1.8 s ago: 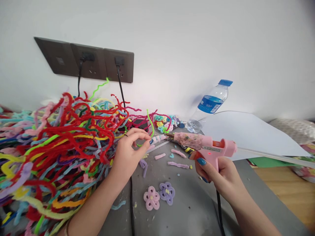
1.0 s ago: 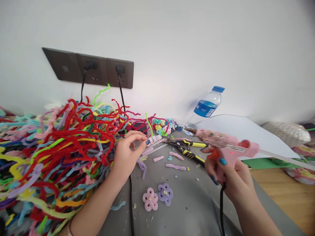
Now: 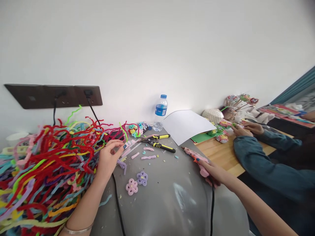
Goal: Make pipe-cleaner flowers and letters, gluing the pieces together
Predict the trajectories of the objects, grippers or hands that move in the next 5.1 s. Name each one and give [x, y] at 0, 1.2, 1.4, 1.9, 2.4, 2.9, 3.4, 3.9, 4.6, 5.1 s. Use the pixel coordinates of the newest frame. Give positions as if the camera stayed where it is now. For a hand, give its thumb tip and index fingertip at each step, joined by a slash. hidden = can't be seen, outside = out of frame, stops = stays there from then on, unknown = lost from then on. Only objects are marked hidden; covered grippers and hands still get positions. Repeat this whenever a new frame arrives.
pink hot glue gun: [201, 163] [192, 158] stops
pink pipe-cleaner letter piece: [129, 144] [130, 144] [133, 147] [138, 154] [138, 153] [138, 153] [138, 152] [138, 153] [137, 151] [134, 147]
short pink pipe-cleaner piece: [135, 155] [138, 164] [145, 149] [138, 144] [137, 149] [136, 149] [136, 149] [136, 150] [135, 148] [133, 145]
left hand: [123, 146]/[124, 147] [123, 146]/[126, 147] [127, 149]/[129, 150] [130, 154]/[134, 156] [132, 154]/[134, 156] [131, 153]/[133, 155] [131, 153]/[133, 156] [132, 154]/[134, 155] [131, 152]/[132, 154] [128, 150]/[130, 151]
right hand: [196, 158]/[207, 177] [143, 163]/[143, 166] [150, 148]/[154, 153] [140, 142]/[142, 144] [140, 146]/[142, 148] [139, 147]/[141, 148] [139, 147]/[141, 149] [139, 147]/[141, 149] [138, 147]/[140, 148] [137, 142]/[136, 144]

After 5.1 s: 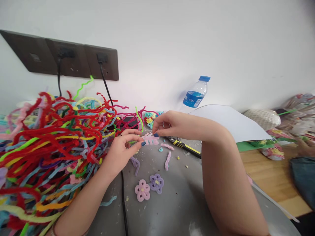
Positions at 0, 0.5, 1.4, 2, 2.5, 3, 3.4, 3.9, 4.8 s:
pink pipe-cleaner letter piece: [151, 141] [152, 142] [143, 130] [151, 140] [153, 143] [154, 143] [152, 141] [154, 144] [155, 146]
left hand: [142, 143]/[145, 144] [142, 143]/[145, 144] [134, 135]/[136, 135] [143, 142]/[145, 143] [144, 143]/[145, 145] [143, 144]/[146, 146] [142, 142]/[145, 144] [143, 144]/[146, 145] [144, 146]/[147, 148]
right hand: [158, 135]/[155, 137] [156, 137]/[155, 140] [160, 109]/[157, 113] [157, 132]/[151, 136] [158, 135]/[151, 140] [158, 136]/[152, 140] [161, 133]/[156, 138] [158, 137]/[153, 141] [159, 140]/[158, 143]

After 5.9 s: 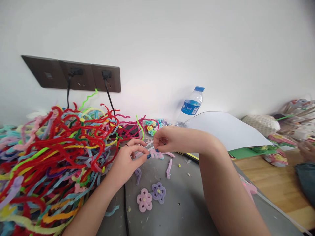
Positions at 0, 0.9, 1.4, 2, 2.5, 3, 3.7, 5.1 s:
pink pipe-cleaner letter piece: [157, 155] [157, 155] [157, 155] [157, 154] [149, 144] [145, 138] [138, 133] [140, 134]
left hand: [146, 155]/[149, 158] [146, 154]/[149, 156] [146, 154]/[149, 156] [146, 154]/[150, 156] [142, 147]/[143, 148] [137, 143]/[137, 144] [132, 139]/[131, 138] [136, 140]/[132, 140]
right hand: [162, 150]/[162, 153] [161, 149]/[161, 153] [161, 149]/[161, 152] [161, 149]/[161, 152] [161, 135]/[159, 140] [161, 115]/[162, 124] [157, 135]/[152, 137] [163, 126]/[164, 131]

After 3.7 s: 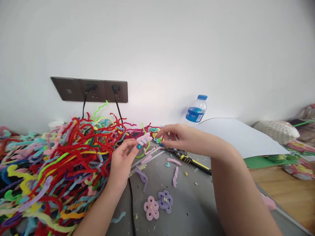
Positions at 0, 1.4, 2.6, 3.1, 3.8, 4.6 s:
pink pipe-cleaner letter piece: [144, 140] [146, 141] [150, 144] [156, 149] [160, 154] [161, 157]
left hand: [139, 145]/[138, 145] [143, 146]/[139, 147] [144, 149]/[142, 149] [148, 153]/[148, 153] [149, 157]/[151, 158] [150, 158]/[152, 159]
right hand: [162, 142]/[157, 144] [167, 133]/[169, 138] [184, 110]/[177, 110] [163, 137]/[163, 143] [164, 148]/[161, 152] [163, 150]/[161, 154]

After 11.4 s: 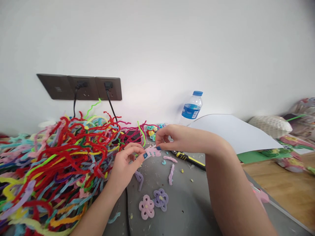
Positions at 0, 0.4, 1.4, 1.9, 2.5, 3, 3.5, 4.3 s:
pink pipe-cleaner letter piece: [153, 152] [153, 152] [154, 153] [153, 153] [154, 153] [154, 153] [153, 153] [158, 166]
left hand: [143, 155]/[145, 156] [144, 155]/[145, 156] [144, 155]/[145, 156] [144, 155]/[145, 157] [145, 155]/[145, 157] [144, 155]/[145, 157] [144, 155]/[145, 157] [148, 164]/[151, 167]
right hand: [162, 148]/[162, 151] [162, 147]/[164, 151] [161, 149]/[161, 152] [161, 150]/[161, 152] [160, 149]/[159, 152] [160, 150]/[161, 153] [161, 150]/[161, 153] [164, 135]/[164, 139]

